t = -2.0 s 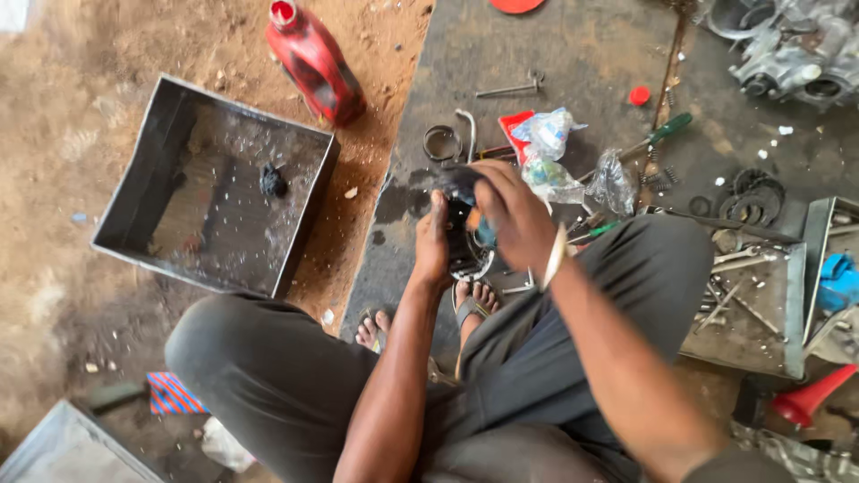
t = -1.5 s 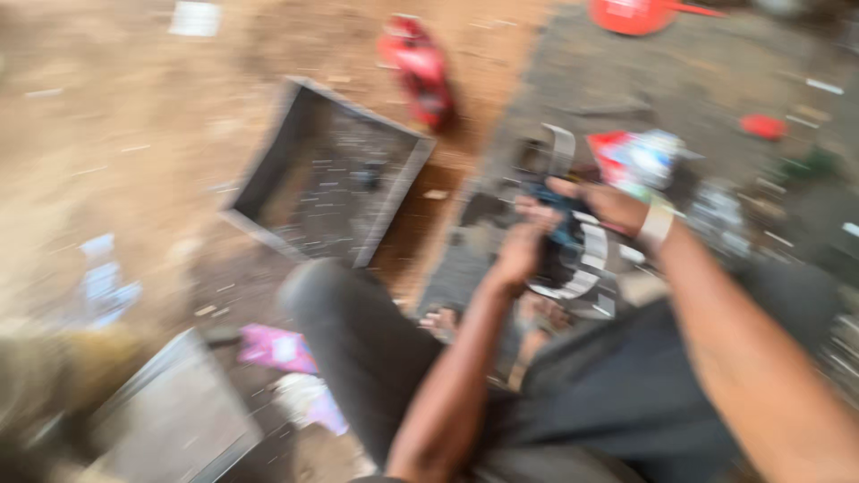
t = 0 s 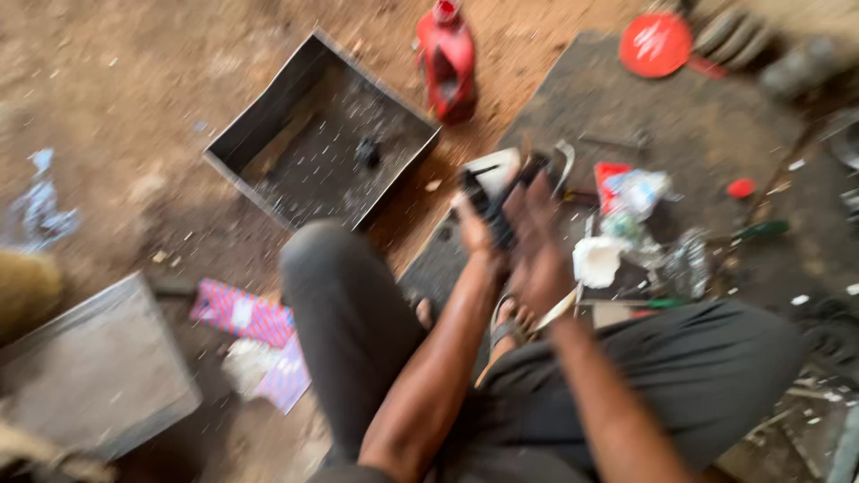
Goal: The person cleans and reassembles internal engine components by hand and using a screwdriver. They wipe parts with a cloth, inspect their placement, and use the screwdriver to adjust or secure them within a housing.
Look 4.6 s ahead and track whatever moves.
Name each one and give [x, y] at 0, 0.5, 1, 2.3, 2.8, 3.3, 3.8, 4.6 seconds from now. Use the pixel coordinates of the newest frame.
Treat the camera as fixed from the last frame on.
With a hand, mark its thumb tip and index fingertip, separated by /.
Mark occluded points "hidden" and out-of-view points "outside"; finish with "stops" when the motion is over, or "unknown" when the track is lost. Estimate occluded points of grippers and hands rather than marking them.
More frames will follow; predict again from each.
silver slotted clutch drum: [494, 188] [494, 155] [530, 156] [548, 131] [535, 158] [550, 154] [543, 158] [526, 159]
dark blue cleaning rag: [517, 195] [517, 144] [550, 166] [540, 236] [548, 225] [588, 177] [646, 221] [559, 182]
left hand: [453, 196]/[484, 180] [461, 182]/[508, 163] [477, 158]/[528, 152] [456, 161]/[519, 138] [464, 168]/[510, 153] [497, 167]/[539, 151] [537, 197]/[527, 153] [479, 173]/[494, 164]
right hand: [526, 230]/[526, 191] [521, 178]/[520, 134] [546, 221]/[546, 164] [574, 224]/[565, 230] [568, 250]/[546, 230] [606, 204]/[578, 180] [617, 227]/[638, 192] [564, 182]/[556, 176]

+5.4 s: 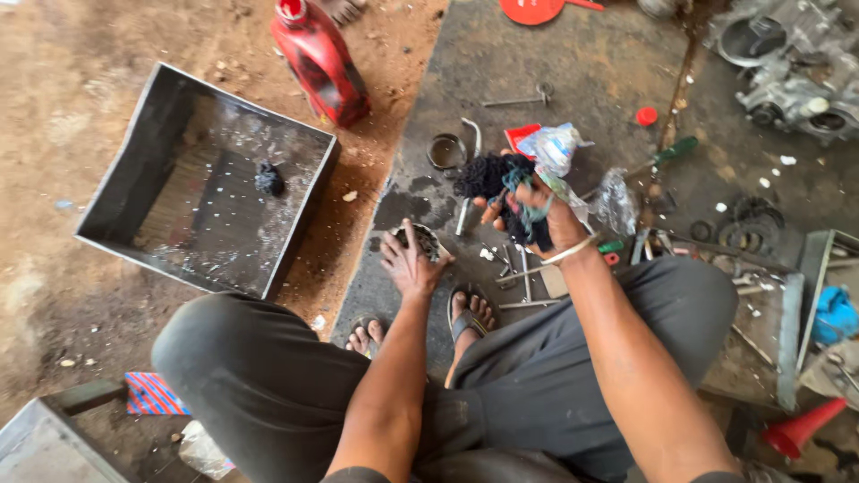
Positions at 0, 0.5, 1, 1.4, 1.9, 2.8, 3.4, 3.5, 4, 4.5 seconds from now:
silver slotted clutch drum: [419, 244] [397, 264] stops
dark blue cleaning rag: [507, 192] [474, 196] [445, 188] [454, 195] [474, 202] [473, 219] [511, 192] [544, 207] [380, 184] [430, 200]
left hand: [452, 250]/[401, 216] [435, 172]/[443, 171] [410, 169]/[414, 161] [384, 166]/[399, 167] [466, 208]/[463, 205] [439, 204]/[436, 200] [514, 224]/[502, 239] [543, 246]/[535, 250] [368, 197]/[368, 167] [466, 179]/[449, 164]
right hand: [532, 187]/[506, 159] [508, 189]/[487, 161] [479, 205]/[472, 179] [512, 190]/[499, 162] [500, 206]/[486, 178] [505, 201]/[488, 183] [523, 155]/[515, 144] [562, 129]/[549, 116] [573, 129]/[563, 118] [423, 98]/[417, 91]

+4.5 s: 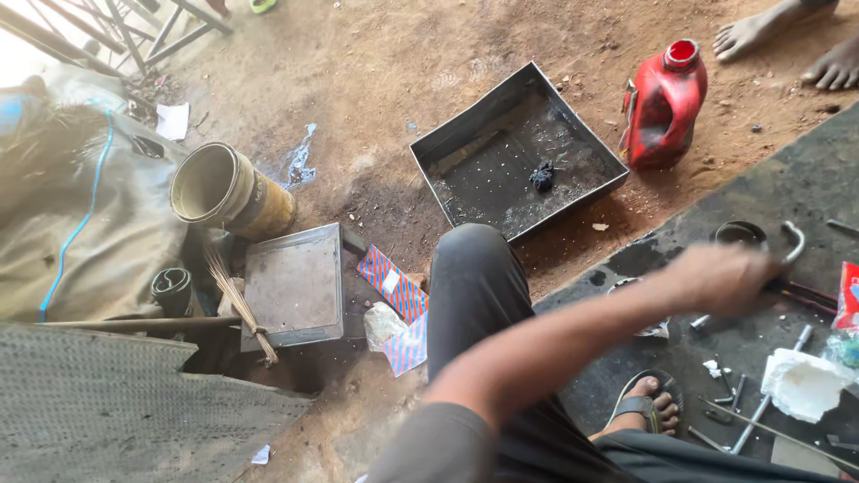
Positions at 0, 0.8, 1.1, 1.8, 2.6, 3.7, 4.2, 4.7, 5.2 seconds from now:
silver slotted clutch drum: [642, 309] [642, 309] [642, 309] [610, 284] [624, 231] [709, 300] [705, 302] [662, 272] [664, 285]
dark blue cleaning rag: [738, 290] [759, 342] [673, 349] [652, 325] [715, 284] [747, 334] [765, 349] outside [748, 343]
left hand: [780, 302]/[768, 276] [738, 329]/[762, 334] [647, 298]/[681, 323] [637, 315]/[601, 314] [622, 255]/[683, 276] [659, 285]/[739, 296] [693, 278]/[776, 299] [685, 271]/[743, 268] [705, 286]/[754, 284]
right hand: [794, 201]/[791, 192] [786, 354]/[798, 299] [685, 358]/[677, 313] [662, 349]/[660, 331] [739, 341]/[703, 320] [638, 381]/[681, 328] [753, 421]/[727, 372] outside [765, 374]/[767, 354]

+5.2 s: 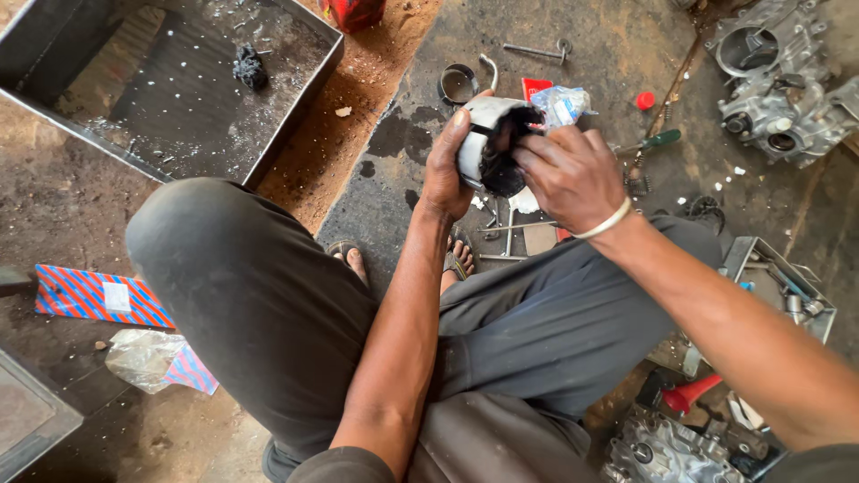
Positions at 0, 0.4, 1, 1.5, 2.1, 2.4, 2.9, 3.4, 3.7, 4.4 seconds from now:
silver slotted clutch drum: [497, 144] [494, 147] [523, 146] [499, 134] [503, 137] [497, 145] [495, 144] [502, 142] [492, 145] [483, 145]
dark blue cleaning rag: [510, 150] [509, 151] [558, 158] [540, 157] [521, 167] [506, 173] [523, 164] [528, 160] [493, 166] [482, 164]
left hand: [462, 114]/[487, 92] [462, 139]/[486, 98] [478, 114]/[513, 110] [447, 127]/[489, 110] [467, 135]/[499, 121] [452, 138]/[492, 129] [453, 135]/[480, 118] [478, 122]/[494, 109] [447, 137]/[475, 126] [440, 145]/[476, 119]
right hand: [529, 170]/[526, 153] [489, 180]/[488, 169] [542, 203]/[518, 175] [543, 200]/[531, 148] [525, 190]/[515, 172] [500, 203]/[491, 182] [509, 202]/[494, 172] [533, 185]/[509, 155] [504, 201]/[489, 175] [482, 226]/[473, 184]

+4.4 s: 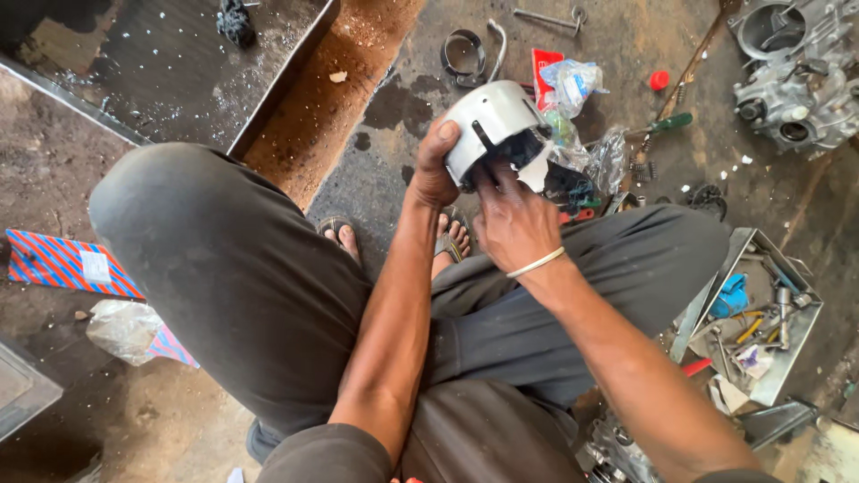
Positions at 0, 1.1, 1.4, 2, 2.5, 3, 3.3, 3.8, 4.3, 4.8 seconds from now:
silver slotted clutch drum: [494, 131] [460, 127] [470, 128] [409, 123] [364, 134] [380, 71] [379, 76] [409, 41] [403, 133] [388, 176]
dark blue cleaning rag: [499, 158] [562, 219] [518, 191] [502, 206] [594, 229] [611, 160] [509, 145] [460, 140] stops
long screwdriver with bright green handle: [524, 217] [524, 217] [524, 217] [524, 217] [524, 217] [524, 217] [535, 218] [544, 220] [674, 165] [584, 170]
left hand: [449, 129]/[488, 102] [392, 122]/[446, 96] [404, 124]/[455, 102] [358, 130]/[448, 76] [363, 128]/[469, 72] [397, 93]/[404, 81] [358, 88]/[348, 85] [334, 95]/[391, 56] [375, 118]/[399, 131] [397, 204]/[412, 196]
right hand: [485, 217]/[480, 172] [602, 200]/[601, 201] [543, 202]/[545, 180] [564, 214]/[565, 188] [723, 201]/[704, 190] [717, 134]/[700, 120] [545, 146]/[546, 148] [521, 213]/[520, 220] [613, 126]/[599, 138] [532, 138]/[521, 136]

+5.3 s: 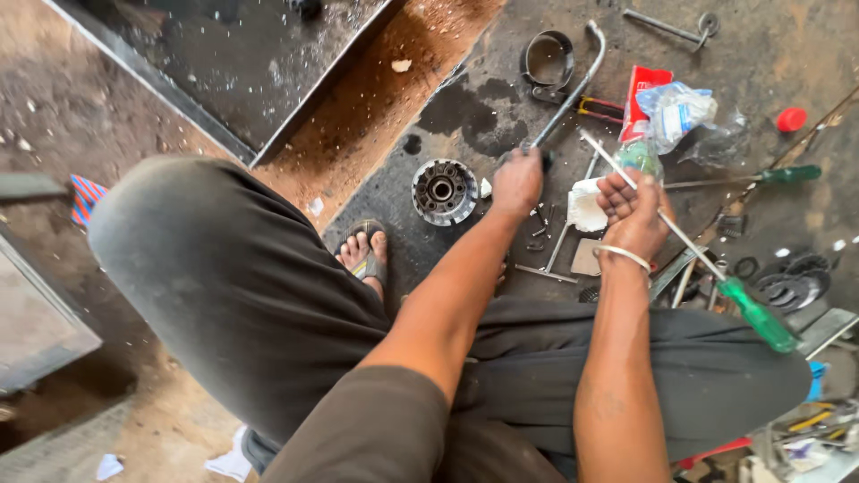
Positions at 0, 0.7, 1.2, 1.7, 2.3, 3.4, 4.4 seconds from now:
silver slotted clutch drum: [444, 192] [444, 192] [461, 203] [458, 219] [296, 37] [337, 39] [303, 85]
dark blue cleaning rag: [534, 160] [538, 117] stops
long screwdriver with bright green handle: [687, 241] [697, 264] [605, 223] [592, 242] [564, 276] [563, 317] [553, 345]
left hand: [536, 157]/[533, 148] [537, 136]/[502, 141] [455, 171]/[450, 156] [393, 141]/[468, 97] [306, 100]/[373, 51] [320, 111]/[414, 46] [279, 112]/[378, 22]
right hand: [646, 175]/[628, 169] [667, 195]/[644, 181] [580, 169]/[551, 168] [607, 117]/[567, 101] [521, 246]/[511, 210] [472, 218]/[458, 201] [472, 259]/[459, 228]

